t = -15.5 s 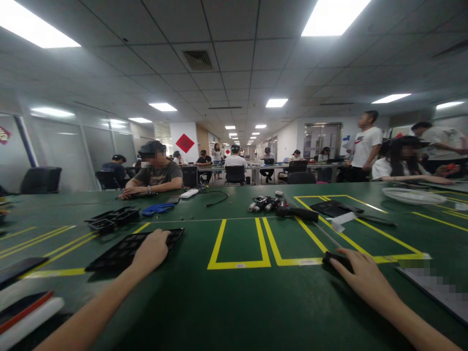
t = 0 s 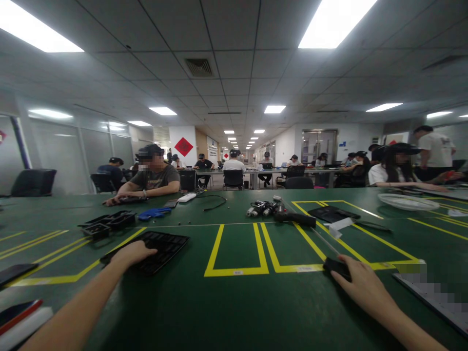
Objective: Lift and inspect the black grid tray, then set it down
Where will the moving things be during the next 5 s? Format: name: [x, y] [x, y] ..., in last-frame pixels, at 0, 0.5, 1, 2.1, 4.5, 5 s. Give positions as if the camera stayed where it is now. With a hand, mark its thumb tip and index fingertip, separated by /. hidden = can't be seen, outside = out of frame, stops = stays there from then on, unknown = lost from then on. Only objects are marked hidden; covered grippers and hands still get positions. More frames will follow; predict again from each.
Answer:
black grid tray: hidden [150, 249] [168, 245] hidden [293, 296] [202, 273]
right hand: [335, 270]/[338, 258] [336, 271]/[337, 259] [331, 270]/[329, 258] unknown

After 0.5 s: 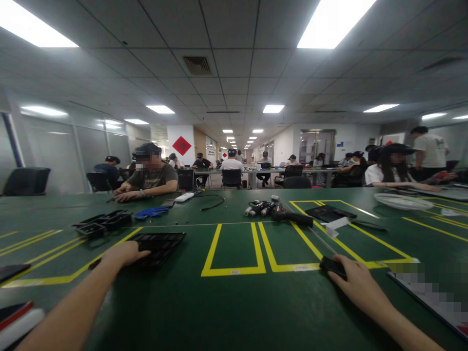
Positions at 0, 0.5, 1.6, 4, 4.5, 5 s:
black grid tray: [145, 251] [163, 246] hidden [290, 296] [198, 274] [127, 257]
left hand: [148, 250]/[136, 255] [167, 246]/[158, 253] [236, 290]/[238, 280] [264, 337]/[260, 306] unknown

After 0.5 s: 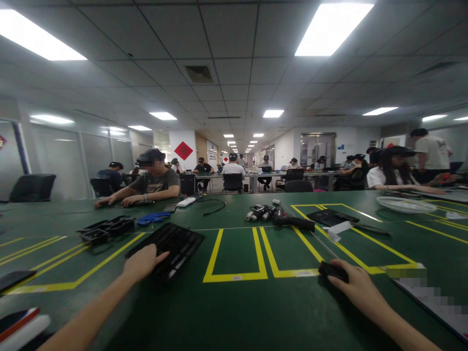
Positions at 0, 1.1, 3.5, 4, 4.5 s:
black grid tray: [167, 250] hidden [292, 301] [200, 278] [132, 261]
left hand: [170, 250]/[161, 257] [238, 295]/[240, 285] [266, 342]/[262, 311] unknown

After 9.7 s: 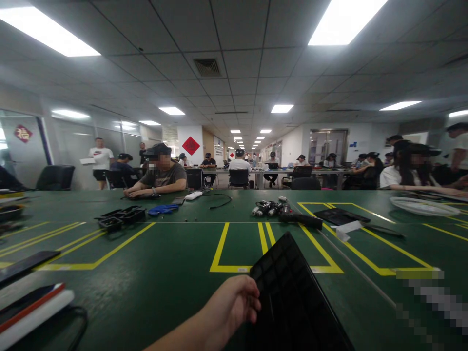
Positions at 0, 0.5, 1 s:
black grid tray: [292, 297] [297, 293] [144, 247]
left hand: [255, 292]/[256, 291] [262, 324]/[258, 298] [155, 242]/[142, 253]

